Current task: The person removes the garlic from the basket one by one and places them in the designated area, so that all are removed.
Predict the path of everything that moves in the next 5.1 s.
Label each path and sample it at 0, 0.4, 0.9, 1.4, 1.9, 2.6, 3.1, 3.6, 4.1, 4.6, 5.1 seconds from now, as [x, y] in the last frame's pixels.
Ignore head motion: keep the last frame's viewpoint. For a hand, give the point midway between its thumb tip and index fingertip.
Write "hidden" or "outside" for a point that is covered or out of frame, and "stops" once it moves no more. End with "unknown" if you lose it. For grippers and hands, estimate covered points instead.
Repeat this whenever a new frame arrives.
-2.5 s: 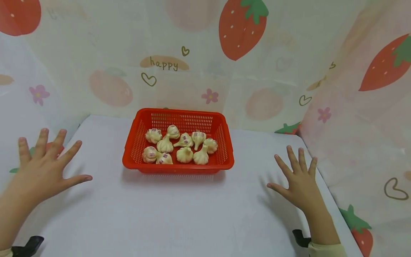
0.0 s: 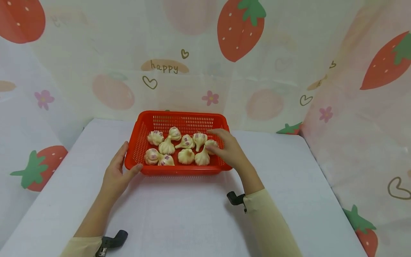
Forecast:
white garlic bulb: [202, 158] [202, 158] [202, 158] [202, 158] [202, 154] [212, 149] [221, 143] [235, 137] [244, 138] [244, 143] [243, 149]
right hand: [204, 139] [203, 141] [203, 145] [202, 148] [204, 145] [218, 143] [227, 139] [240, 135] [248, 135] [247, 140] [246, 144]

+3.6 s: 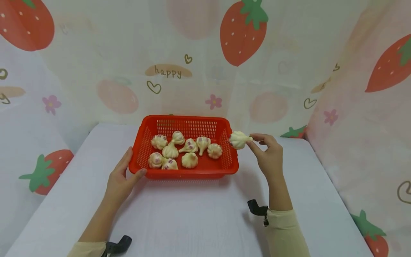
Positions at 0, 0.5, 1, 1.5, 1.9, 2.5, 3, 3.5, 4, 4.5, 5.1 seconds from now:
white garlic bulb: [238, 140] [247, 141] [247, 146] [246, 152] stops
right hand: [243, 138] [251, 139] [251, 143] [249, 147] [249, 149] [248, 149] [245, 149] [246, 145] [246, 140] [239, 138] [213, 141]

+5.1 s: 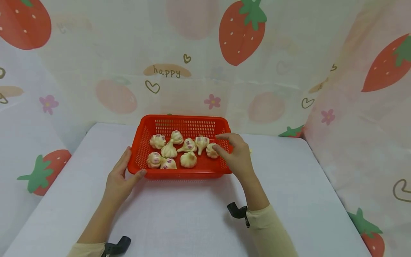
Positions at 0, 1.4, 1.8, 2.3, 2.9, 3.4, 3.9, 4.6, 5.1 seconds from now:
white garlic bulb: [188, 160] [188, 160] [188, 160] [188, 160] [188, 159] [190, 150] [199, 148] [223, 150] [231, 150]
right hand: [211, 141] [190, 147] [189, 150] [189, 152] [189, 151] [194, 145] [205, 143] [228, 146] [237, 147]

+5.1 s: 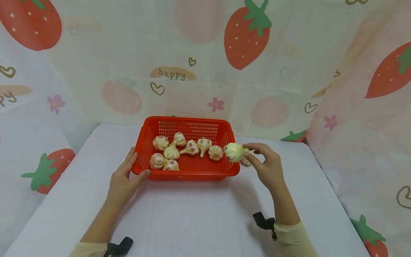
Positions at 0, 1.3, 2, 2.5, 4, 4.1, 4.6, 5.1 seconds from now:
white garlic bulb: [234, 152] [266, 145] [266, 153] [262, 156] stops
right hand: [240, 149] [269, 144] [267, 151] [263, 152] [260, 149] [260, 149] [260, 150] [259, 147]

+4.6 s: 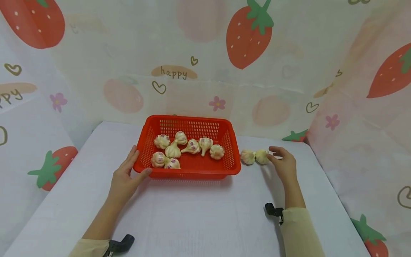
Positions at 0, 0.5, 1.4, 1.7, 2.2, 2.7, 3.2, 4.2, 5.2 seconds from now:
right hand: [261, 149] [260, 146] [238, 123] [221, 115] [198, 110] [186, 114] [177, 124] [175, 139] [175, 141]

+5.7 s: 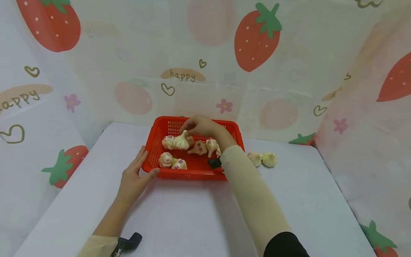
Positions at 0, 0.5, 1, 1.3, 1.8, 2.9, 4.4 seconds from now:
white garlic bulb: [181, 142] [186, 133] [194, 134] [202, 135] [218, 139] [266, 141] [287, 151]
right hand: [182, 134] [189, 126] [198, 128] [206, 130] [224, 133] [268, 138] [287, 146]

